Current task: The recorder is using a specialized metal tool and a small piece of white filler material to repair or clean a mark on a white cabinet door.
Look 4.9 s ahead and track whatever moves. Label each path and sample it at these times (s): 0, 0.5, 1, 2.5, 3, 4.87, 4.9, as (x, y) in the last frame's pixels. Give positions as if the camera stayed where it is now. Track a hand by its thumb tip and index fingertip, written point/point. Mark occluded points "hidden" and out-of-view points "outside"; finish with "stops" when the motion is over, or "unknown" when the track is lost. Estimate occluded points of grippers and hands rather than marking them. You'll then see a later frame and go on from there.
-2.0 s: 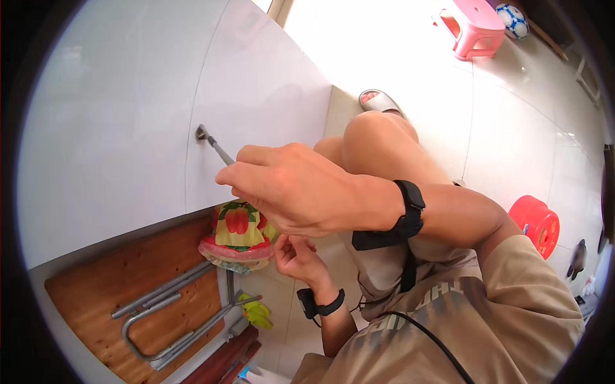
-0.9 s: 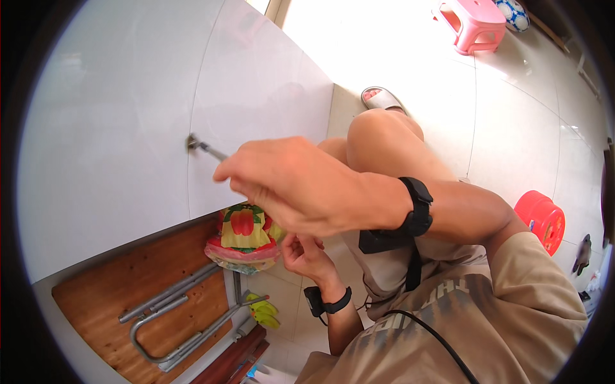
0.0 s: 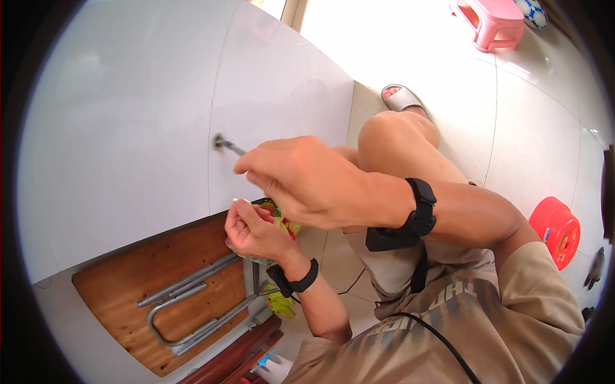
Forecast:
slim metal scraper tool: (235, 149) (234, 137) (250, 139) (263, 123) (269, 124) (282, 93) (282, 91)
small white wad: (236, 200) (224, 185) (218, 191) (272, 207) (234, 182) (290, 150) (297, 157)
left hand: (238, 202)/(242, 200) (225, 186)/(227, 187) (221, 190)/(221, 193) (274, 208)/(276, 207) (242, 181)/(239, 181) (295, 151)/(298, 155) (301, 155)/(305, 161)
right hand: (262, 183)/(268, 180) (261, 149)/(252, 156) (268, 136)/(259, 147) (272, 113)/(267, 129) (283, 104)/(277, 124) (295, 72)/(280, 88) (296, 71)/(281, 88)

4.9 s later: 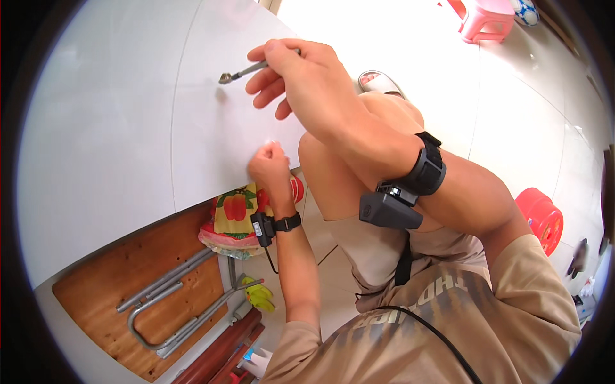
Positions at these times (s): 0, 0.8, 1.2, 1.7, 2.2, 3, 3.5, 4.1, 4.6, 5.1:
slim metal scraper tool: (253, 68) (242, 77) (246, 94) (228, 84) (224, 52) (247, 31) (222, 30) (243, 7) (237, 67) (244, 39)
small white wad: (270, 143) hidden hidden hidden hidden hidden hidden (302, 177) hidden hidden
left hand: (275, 142)/(279, 147) (326, 193)/(325, 194) (326, 193)/(324, 193) (322, 196)/(321, 194) (317, 193)/(318, 191) (320, 185)/(319, 182) (314, 191)/(312, 188) (305, 179)/(301, 176) (317, 190)/(313, 186) (322, 186)/(318, 182)
right hand: (269, 46)/(252, 66) (264, 76)/(252, 83) (261, 82)/(251, 101) (251, 80)/(231, 89) (255, 55)/(238, 50) (263, 44)/(253, 38) (235, 46)/(232, 40) (256, 24)/(247, 20) (257, 84)/(244, 85) (279, 47)/(259, 55)

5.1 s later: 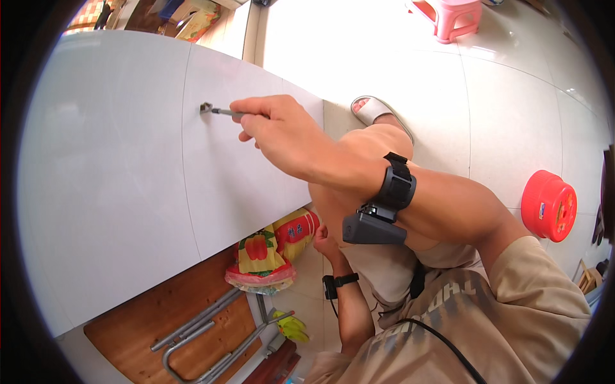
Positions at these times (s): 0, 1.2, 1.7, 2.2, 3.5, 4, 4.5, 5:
slim metal scraper tool: (225, 112) (215, 143) (229, 168) (217, 221) (233, 234) (223, 243) (235, 245) (224, 230)
small white wad: hidden (206, 187) hidden hidden (205, 241) (302, 229) (279, 225) (235, 224)
left hand: (330, 220)/(326, 216) (231, 183)/(224, 180) (259, 185)/(258, 184) (334, 245)/(333, 243) (212, 243)/(207, 239) (314, 222)/(318, 222) (283, 227)/(284, 222) (243, 226)/(241, 222)
right hand: (255, 115)/(242, 123) (241, 187)/(238, 181) (246, 186)/(243, 191) (258, 265)/(265, 264) (258, 253)/(255, 243) (253, 260)/(243, 254) (252, 252)/(246, 250) (239, 234)/(230, 227)

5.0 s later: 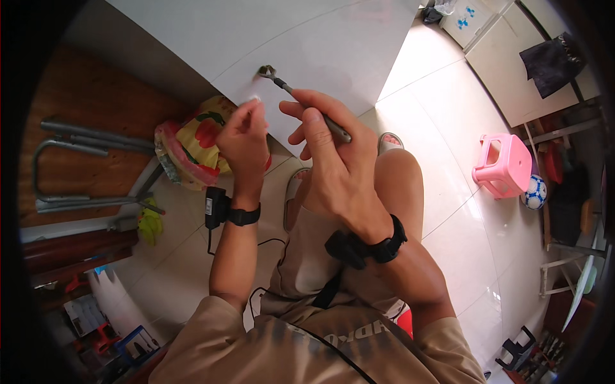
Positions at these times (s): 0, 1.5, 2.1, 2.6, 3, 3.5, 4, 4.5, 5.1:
slim metal scraper tool: (293, 93) (264, 121) (258, 123) (287, 102) (310, 86) (314, 77) (304, 88) (323, 66) (337, 70)
small white wad: (255, 98) (268, 164) (272, 162) (271, 155) (252, 94) (274, 150) (275, 156) (280, 154) (280, 154)
left hand: (261, 107)/(259, 102) (271, 168)/(271, 165) (275, 166)/(275, 162) (274, 161)/(273, 155) (257, 100)/(258, 96) (275, 155)/(275, 153) (278, 160)/(278, 158) (281, 157)/(281, 156) (282, 158)/(283, 157)
right hand: (308, 113)/(294, 97) (278, 128)/(270, 118) (273, 131)/(262, 120) (308, 128)/(285, 118) (331, 106)/(308, 95) (340, 93)/(317, 84) (310, 113)/(293, 96) (355, 95)/(314, 77) (366, 83)/(332, 89)

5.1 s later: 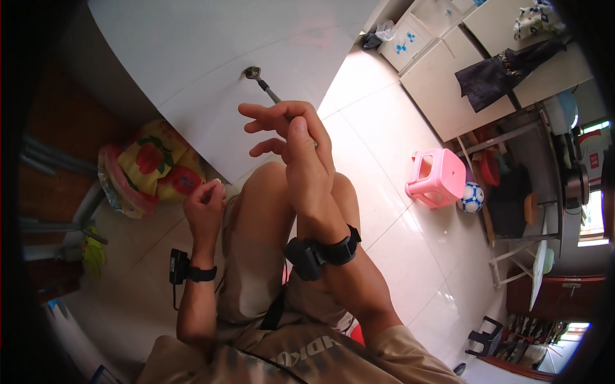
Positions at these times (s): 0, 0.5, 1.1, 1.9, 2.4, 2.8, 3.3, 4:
slim metal scraper tool: (275, 98) (275, 100) (305, 96) (290, 96) (288, 99) (344, 93) (331, 59) (328, 77)
small white wad: (217, 180) (220, 166) (237, 106) (232, 170) (261, 190) (326, 184) (308, 103) (303, 124)
left hand: (220, 183)/(220, 182) (221, 170)/(222, 169) (239, 113)/(235, 111) (235, 174)/(235, 172) (267, 200)/(266, 191) (324, 198)/(324, 189) (306, 114)/(307, 110) (299, 137)/(301, 132)
right hand: (301, 110)/(269, 116) (286, 105)/(262, 102) (318, 105)/(305, 87) (296, 107)/(289, 95) (294, 106)/(292, 94) (359, 103)/(351, 90) (346, 46)/(340, 52) (347, 67)/(337, 72)

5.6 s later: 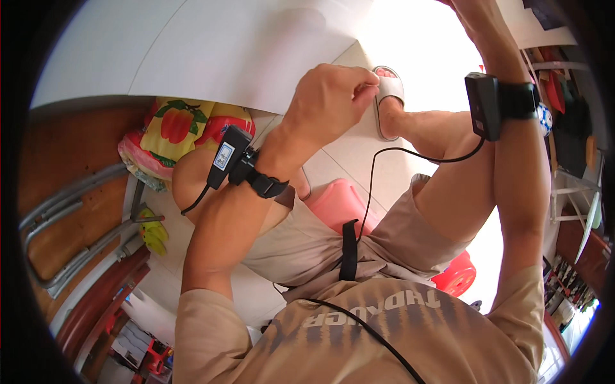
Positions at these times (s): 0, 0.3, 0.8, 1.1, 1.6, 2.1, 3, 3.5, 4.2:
slim metal scraper tool: hidden hidden outside outside outside outside outside outside (354, 61)
small white wad: (377, 78) (348, 48) (294, 4) (285, 11) (299, 4) (291, 35) (280, 82) (290, 95) (296, 105)
left hand: (373, 92)/(374, 85) (359, 70)/(357, 61) (302, 17)/(299, 10) (293, 22)/(284, 14) (306, 13)/(298, 7) outside (282, 90)/(276, 87) (295, 104)/(299, 98) (292, 119)/(298, 115)
right hand: outside outside outside outside outside outside outside outside (368, 12)/(369, 22)

